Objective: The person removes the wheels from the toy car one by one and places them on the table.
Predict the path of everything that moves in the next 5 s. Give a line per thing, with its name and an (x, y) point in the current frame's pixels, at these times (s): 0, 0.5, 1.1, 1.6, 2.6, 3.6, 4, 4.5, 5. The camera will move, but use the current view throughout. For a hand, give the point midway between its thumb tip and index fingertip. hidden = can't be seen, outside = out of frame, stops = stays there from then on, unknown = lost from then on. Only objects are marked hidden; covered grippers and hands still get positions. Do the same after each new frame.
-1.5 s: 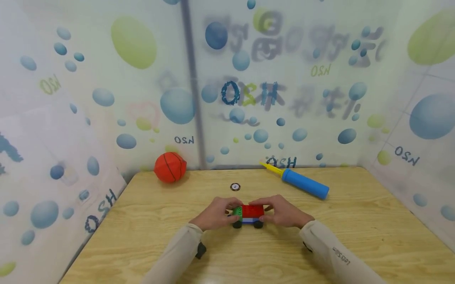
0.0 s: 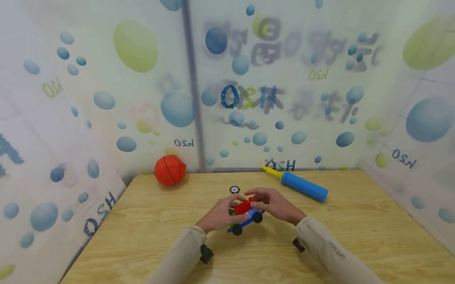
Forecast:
toy block car: (245, 215) (242, 211) (238, 205) (238, 204) (236, 209) stops
black toy wheel: (257, 217) (253, 212) (249, 201) (248, 200) (247, 202) stops
black toy wheel: (237, 230) (235, 227) (236, 221) (236, 219) (237, 223) stops
left hand: (244, 208) (241, 204) (238, 194) (237, 193) (236, 197) (237, 199) (237, 197) stops
right hand: (243, 199) (245, 195) (250, 191) (243, 198) (239, 202) stops

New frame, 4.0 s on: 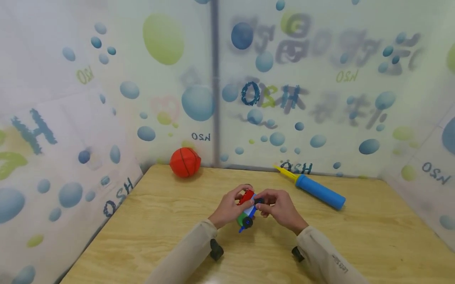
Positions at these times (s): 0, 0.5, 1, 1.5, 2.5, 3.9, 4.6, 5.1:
toy block car: (247, 208) (246, 208) (246, 207) (245, 205) (242, 202) stops
black toy wheel: (259, 202) (258, 202) (259, 201) (259, 196) (273, 198) (274, 202) hidden hidden
black toy wheel: (247, 222) (246, 222) (245, 221) (246, 217) (242, 214) (244, 214) stops
left hand: (250, 196) (250, 195) (250, 194) (249, 191) (242, 188) stops
right hand: (250, 204) (250, 203) (250, 203) (251, 198) (268, 199) (269, 200) (254, 202) (243, 210)

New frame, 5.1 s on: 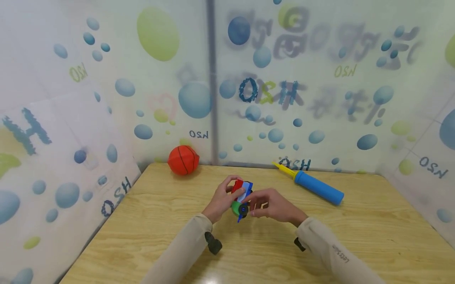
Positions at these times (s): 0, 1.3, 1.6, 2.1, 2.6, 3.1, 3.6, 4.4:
black toy wheel: (243, 209) (246, 208) (246, 208) (249, 206) (261, 199) (280, 196) (285, 198) (283, 199)
left hand: (240, 183) (241, 184) (241, 184) (237, 182) (233, 178) stops
right hand: (242, 208) (238, 212) (237, 213) (240, 210) (254, 200) (274, 199) (279, 201) (277, 201)

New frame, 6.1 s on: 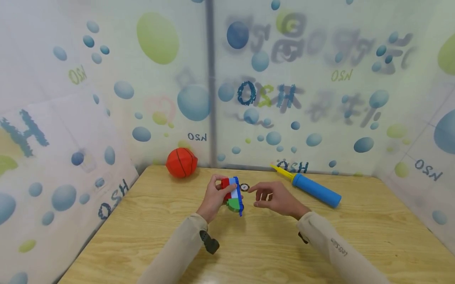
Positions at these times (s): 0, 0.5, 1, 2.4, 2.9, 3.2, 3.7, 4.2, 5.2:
toy block car: (232, 195) (233, 194) (235, 195) (240, 193) (244, 194) (243, 194) (243, 197) (244, 202) (242, 198)
black toy wheel: hidden hidden hidden (245, 206) (249, 205) (253, 205) (254, 206) (256, 208) (253, 192)
black toy wheel: hidden hidden hidden hidden (232, 195) (232, 200) (234, 209) (235, 215) (241, 212)
left hand: (227, 180) (227, 181) (228, 182) (234, 180) (241, 189) (243, 191) (243, 193) (247, 199) (243, 189)
right hand: (247, 199) (238, 203) (233, 205) (243, 195) (248, 192) (248, 193) (247, 194) (248, 197) (252, 188)

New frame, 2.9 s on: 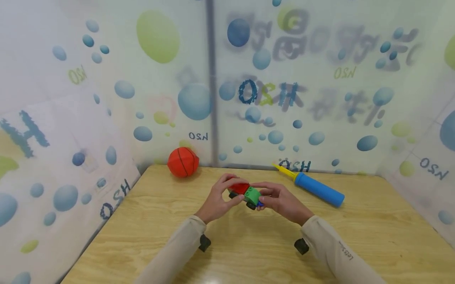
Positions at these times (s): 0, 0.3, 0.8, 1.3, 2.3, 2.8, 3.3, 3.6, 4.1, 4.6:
black toy wheel: (251, 205) (254, 205) (256, 206) (258, 208) (255, 192) stops
black toy wheel: (233, 195) (234, 200) (235, 209) (237, 215) (243, 212) stops
left hand: (243, 189) (244, 191) (245, 193) (249, 199) (244, 188) (246, 187) (248, 190) (251, 194) (250, 193) (247, 190)

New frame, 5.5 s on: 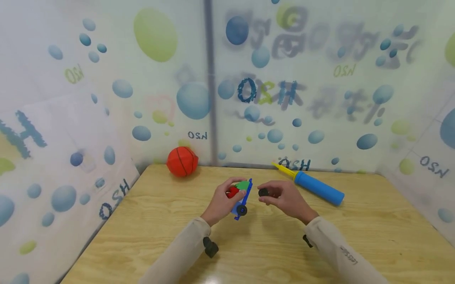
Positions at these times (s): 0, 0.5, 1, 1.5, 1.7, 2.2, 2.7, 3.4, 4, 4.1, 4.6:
black toy wheel: (263, 192) (275, 191) (287, 194) (292, 198) stops
right hand: (254, 195) (267, 192) (279, 195) (285, 199) (286, 201) (285, 202) (285, 198) (260, 205) (241, 205) (239, 205) (234, 207)

